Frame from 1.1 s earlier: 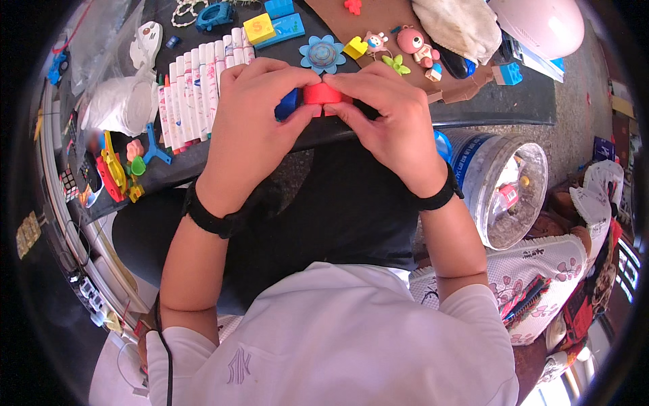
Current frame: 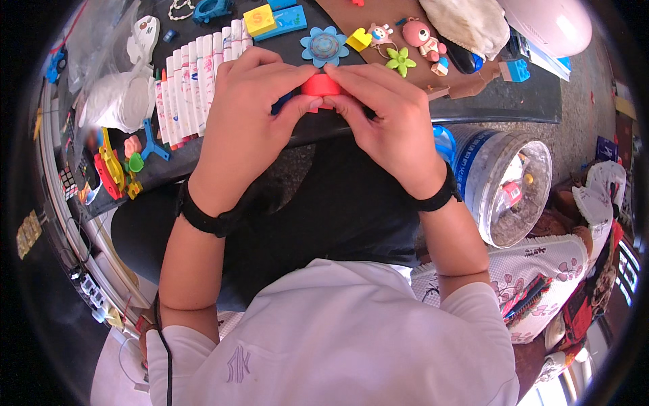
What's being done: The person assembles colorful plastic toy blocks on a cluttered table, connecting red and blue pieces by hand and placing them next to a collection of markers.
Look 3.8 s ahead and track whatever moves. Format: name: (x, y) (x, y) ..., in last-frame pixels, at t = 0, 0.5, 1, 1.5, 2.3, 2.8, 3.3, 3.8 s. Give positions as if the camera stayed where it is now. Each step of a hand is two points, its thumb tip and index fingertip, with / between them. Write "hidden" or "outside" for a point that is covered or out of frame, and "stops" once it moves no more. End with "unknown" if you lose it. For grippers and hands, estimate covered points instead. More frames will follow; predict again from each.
red arched toy block: (321, 85) (320, 86) (320, 91) (322, 96) (322, 92) (322, 91) (324, 90) (313, 66)
small red toy brick: (330, 104) (329, 104) (346, 97) (346, 97) (348, 96) (360, 100) stops
small red toy brick: (313, 107) (313, 107) (318, 109) (321, 109) (325, 111) (326, 108) hidden hidden
left hand: (308, 106)/(311, 72) (309, 106)/(312, 71) (310, 105)/(312, 76) (308, 110)/(318, 78) (304, 103)/(313, 82) (307, 102)/(311, 84) (309, 98)/(316, 73) (295, 79)/(303, 39)
right hand: (336, 99)/(331, 70) (337, 101)/(332, 75) (334, 106)/(331, 81) (339, 109)/(334, 86) (335, 105)/(334, 82) (348, 109)/(348, 67) (334, 107)/(343, 28) (314, 94)/outside

